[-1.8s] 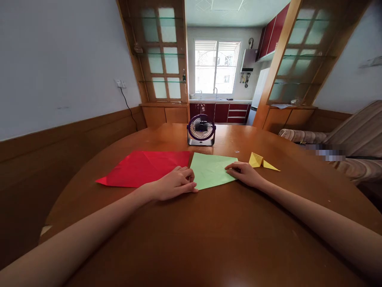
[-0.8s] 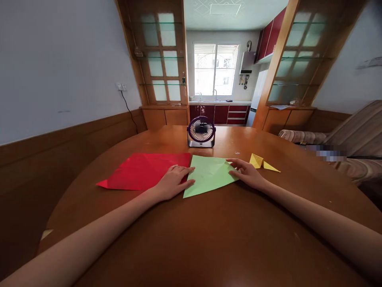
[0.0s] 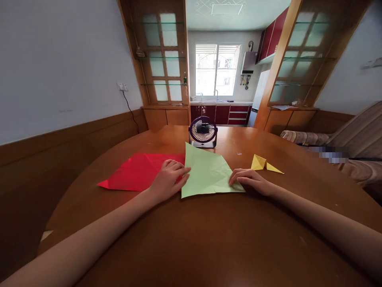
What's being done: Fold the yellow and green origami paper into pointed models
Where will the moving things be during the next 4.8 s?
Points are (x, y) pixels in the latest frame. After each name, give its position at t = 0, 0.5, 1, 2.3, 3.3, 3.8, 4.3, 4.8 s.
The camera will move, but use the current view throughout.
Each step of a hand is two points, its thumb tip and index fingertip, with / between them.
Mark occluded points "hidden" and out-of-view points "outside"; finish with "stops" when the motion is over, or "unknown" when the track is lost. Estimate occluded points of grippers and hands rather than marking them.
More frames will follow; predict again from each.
green origami paper: (208, 173) (204, 174) (204, 179) (209, 192) (212, 196) (211, 199) stops
left hand: (188, 174)/(192, 171) (192, 180)/(187, 185) (191, 178)/(190, 179) (190, 188)/(193, 179) (196, 182)/(198, 173) (196, 182)/(198, 167) (195, 181)/(198, 170) (196, 182)/(198, 171)
right hand: (236, 178)/(230, 187) (223, 180)/(219, 183) (215, 181)/(209, 170) (225, 178)/(228, 173) (222, 172)/(220, 169) (221, 181)/(217, 182) (226, 190)/(213, 184) (227, 200)/(212, 188)

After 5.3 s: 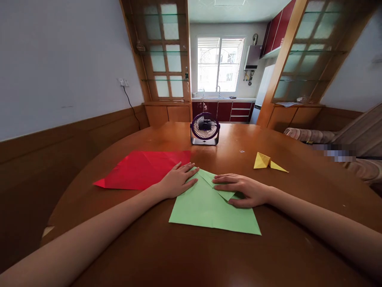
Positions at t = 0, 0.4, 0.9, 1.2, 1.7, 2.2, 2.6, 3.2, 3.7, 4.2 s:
left hand: (198, 180)/(200, 169) (198, 180)/(199, 169) (198, 179)/(199, 168) (198, 179)/(199, 168) (198, 179)/(199, 168) (210, 186)/(211, 174) (211, 186)/(212, 172) (202, 180)/(200, 166) (201, 181)/(201, 166) (204, 181)/(204, 168)
right hand: (230, 204)/(213, 190) (230, 208)/(213, 191) (231, 209)/(214, 193) (229, 209)/(212, 189) (231, 210)/(214, 194) (231, 211)/(214, 194) (231, 210)/(214, 193) (231, 210)/(215, 194) (232, 209)/(217, 195) (234, 208)/(220, 198)

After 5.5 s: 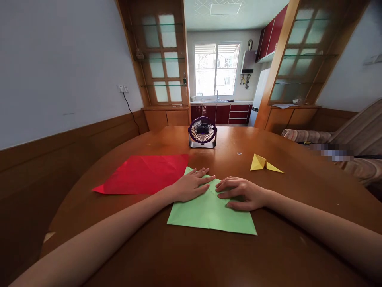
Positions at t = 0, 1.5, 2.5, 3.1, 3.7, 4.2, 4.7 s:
green origami paper: (211, 203) (210, 202) (216, 198) (211, 178) (212, 178) (214, 176) (214, 173)
left hand: (211, 187)/(216, 177) (186, 172)/(191, 169) (193, 171)/(194, 171) (188, 163)/(187, 168) (187, 174)/(191, 171) (192, 188)/(194, 175) (190, 188)/(195, 187)
right hand: (229, 209)/(217, 200) (229, 208)/(216, 200) (227, 167)/(224, 171) (226, 181)/(215, 176) (223, 182)/(215, 178) (225, 194)/(215, 186) (225, 196)/(217, 189)

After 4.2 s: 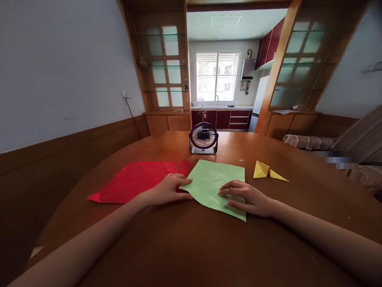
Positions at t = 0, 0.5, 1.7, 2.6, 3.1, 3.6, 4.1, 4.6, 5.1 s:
left hand: (193, 197)/(195, 183) (192, 198)/(197, 197) (196, 196)/(200, 197) (197, 195)/(200, 192) (197, 197)/(205, 197) (198, 201)/(209, 202) (213, 211)/(218, 198) (224, 214)/(228, 194) (212, 207)/(215, 199)
right hand: (229, 205)/(218, 196) (229, 207)/(220, 198) (232, 195)/(226, 196) (230, 179)/(230, 170) (229, 180)/(230, 182) stops

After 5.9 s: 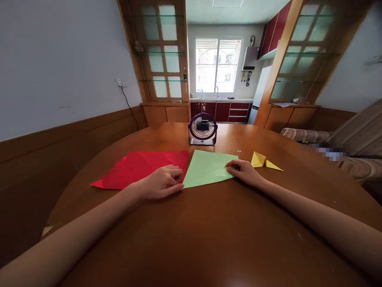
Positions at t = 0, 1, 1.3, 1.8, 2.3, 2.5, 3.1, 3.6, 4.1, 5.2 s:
green origami paper: (211, 167) (211, 167) (211, 167) (211, 167) (211, 167) (211, 167) (211, 167) (211, 167) (209, 167) (202, 168)
left hand: (184, 186)/(175, 194) (188, 187)/(191, 189) (186, 188)/(191, 190) (189, 188)/(196, 187) (193, 189)/(198, 184) (192, 188)/(195, 187) (198, 190)/(203, 181) (189, 186)/(183, 195) (188, 170)/(192, 165) (176, 169)/(182, 170)
right hand: (227, 169)/(225, 169) (227, 168)/(224, 165) (227, 168)/(224, 165) (227, 167)/(225, 165) (228, 167)/(224, 164) (228, 167)/(225, 164) (228, 168)/(224, 165) (227, 168)/(225, 165) (228, 167)/(225, 162) (227, 175)/(220, 177)

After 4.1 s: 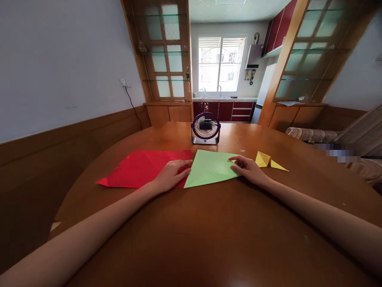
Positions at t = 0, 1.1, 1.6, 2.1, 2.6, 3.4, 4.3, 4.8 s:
green origami paper: (213, 167) (205, 167) (203, 167) (205, 172) (205, 173) (203, 177) (214, 187) (214, 189)
left hand: (192, 169)/(195, 164) (179, 168)/(185, 169) (189, 178)/(191, 180) (195, 178)/(198, 176) (189, 177)/(191, 171) (172, 162)/(173, 160) (195, 182)/(200, 180) (200, 188)/(205, 177)
right hand: (231, 166)/(228, 161) (231, 175)/(224, 176) (230, 171)/(223, 168) (230, 174)/(223, 176) (229, 170)/(224, 172) (226, 180)/(219, 170) (228, 170)/(229, 167) (230, 166)/(230, 161)

